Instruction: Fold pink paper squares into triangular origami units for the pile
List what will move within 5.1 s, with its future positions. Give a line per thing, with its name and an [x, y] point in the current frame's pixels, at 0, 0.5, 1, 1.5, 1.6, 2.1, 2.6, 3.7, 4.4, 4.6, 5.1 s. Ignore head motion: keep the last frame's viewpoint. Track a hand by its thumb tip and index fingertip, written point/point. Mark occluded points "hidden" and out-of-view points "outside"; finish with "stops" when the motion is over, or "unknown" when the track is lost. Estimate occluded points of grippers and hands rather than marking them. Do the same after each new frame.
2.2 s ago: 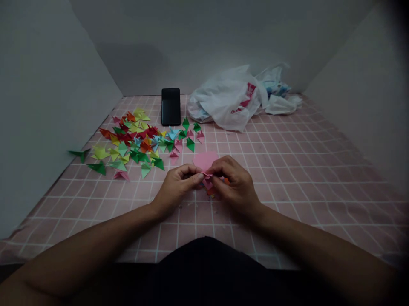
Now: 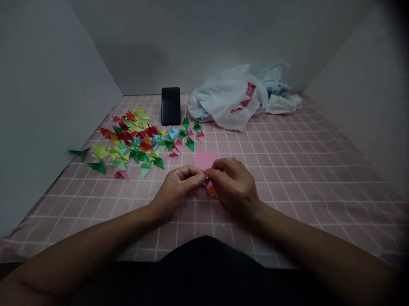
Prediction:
pink folded origami piece: [207, 179] [205, 178] [205, 178] [206, 178] [206, 178] [205, 175] [206, 174] [208, 176] [202, 188] [205, 195] [185, 186]
left hand: [206, 175]/[203, 182] [204, 175]/[197, 178] [204, 177]/[194, 173] [202, 175]/[193, 171] [202, 174]/[192, 171] [209, 181]/[204, 168] [206, 178]/[202, 170] [211, 177]/[205, 175] [208, 191]/[203, 190] [209, 194]/[204, 193] [187, 190]/[185, 185]
right hand: [212, 174]/[205, 179] [213, 172]/[206, 176] [212, 174]/[205, 178] [213, 172]/[207, 179] [213, 172]/[207, 177] [213, 173]/[205, 177] [210, 174]/[206, 173] [209, 170]/[208, 165] [201, 189]/[207, 189] [204, 185]/[208, 182] [203, 178]/[205, 178]

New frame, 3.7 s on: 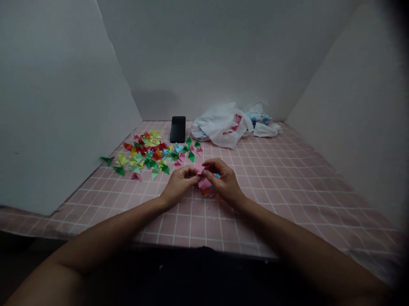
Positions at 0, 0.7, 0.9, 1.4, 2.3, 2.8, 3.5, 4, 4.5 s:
pink folded origami piece: [203, 176] [198, 185] [199, 190] [185, 183] [196, 179] [196, 180] [196, 182] [147, 171] [117, 177]
left hand: [204, 176]/[201, 176] [202, 187]/[199, 187] [202, 189]/[199, 189] [187, 186]/[185, 183] [197, 177]/[194, 181] [197, 179]/[194, 182] [197, 183]/[193, 179] [149, 173]/[146, 168] [120, 180]/[120, 176]
right hand: [203, 171]/[202, 168] [196, 183]/[201, 184] [198, 179]/[202, 180] [198, 175]/[200, 177] [198, 177]/[202, 184] [198, 179]/[201, 185] [197, 178]/[201, 183] [203, 173]/[203, 176] [201, 175]/[202, 178]

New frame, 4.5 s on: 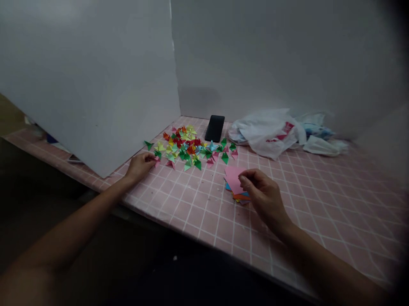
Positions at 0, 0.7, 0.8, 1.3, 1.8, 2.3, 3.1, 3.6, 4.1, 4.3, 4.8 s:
pink folded origami piece: [156, 160] [153, 164] [152, 163] [154, 162] [154, 162] [153, 163] [162, 163] [238, 177] stops
left hand: [158, 163]/[158, 160] [153, 164]/[154, 164] [153, 164]/[153, 163] [149, 151]/[148, 150] [152, 159]/[152, 158] [153, 160]/[153, 161] [163, 162]/[163, 162] [239, 178]/[238, 178] [237, 172]/[232, 178] [236, 172]/[232, 178] [240, 176]/[233, 179]
right hand: [240, 177]/[240, 180] [244, 172]/[244, 176] [248, 171]/[247, 173] [250, 176]/[249, 180] [245, 176]/[247, 182] [243, 177]/[245, 183] [242, 176]/[242, 179] [239, 179]/[243, 184] stops

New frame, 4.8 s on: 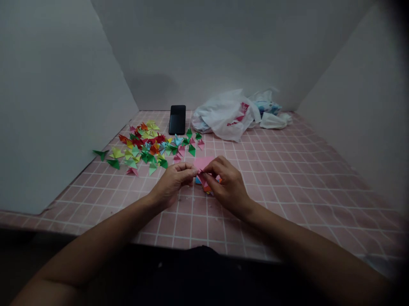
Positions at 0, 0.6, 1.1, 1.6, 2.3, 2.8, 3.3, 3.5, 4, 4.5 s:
pink folded origami piece: [200, 173] [200, 174] [199, 174] [199, 174] [175, 179] [169, 174] [169, 174] [170, 174] [195, 180] [199, 180]
left hand: [201, 172]/[196, 176] [199, 171]/[196, 176] [200, 168]/[194, 178] [200, 178]/[197, 169] [176, 179]/[175, 177] [168, 176]/[169, 177] [165, 175]/[168, 174] [168, 174]/[169, 172] [193, 175]/[191, 178] [198, 172]/[197, 174]
right hand: [204, 172]/[205, 178] [203, 173]/[204, 178] [202, 173]/[205, 179] [202, 172]/[205, 179] [207, 168]/[207, 171] [213, 162]/[213, 165] [215, 159]/[215, 162] [214, 160]/[213, 163] [197, 177]/[198, 175] [198, 176]/[203, 178]

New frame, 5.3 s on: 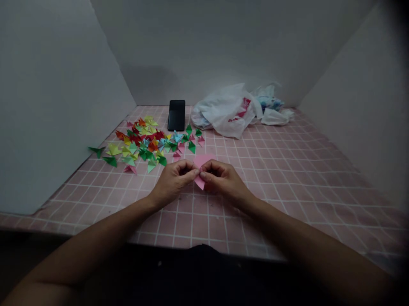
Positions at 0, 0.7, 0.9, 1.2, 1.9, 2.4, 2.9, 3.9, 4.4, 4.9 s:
right hand: [198, 174]/[202, 175] [199, 176]/[203, 178] [199, 175]/[204, 178] [198, 175]/[204, 178] [198, 173]/[204, 176] [200, 173]/[204, 176] [204, 172]/[207, 178] [206, 170]/[205, 174] [204, 171]/[205, 175] [201, 173]/[202, 175]

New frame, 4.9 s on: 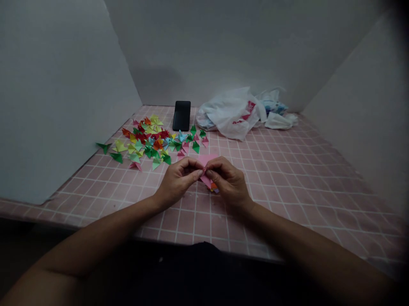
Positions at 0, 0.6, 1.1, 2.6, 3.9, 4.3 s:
pink folded origami piece: [205, 177] [204, 175] [202, 174] [200, 175] [194, 175] [192, 173]
left hand: [204, 172]/[202, 169] [202, 168]/[202, 173] [200, 168]/[198, 176] [200, 169]/[195, 178] [194, 170]/[188, 176] [191, 166]/[185, 172]
right hand: [206, 171]/[207, 173] [205, 171]/[206, 173] [204, 172]/[206, 175] [203, 173]/[203, 177] [198, 173]/[197, 175] [195, 172]/[194, 174]

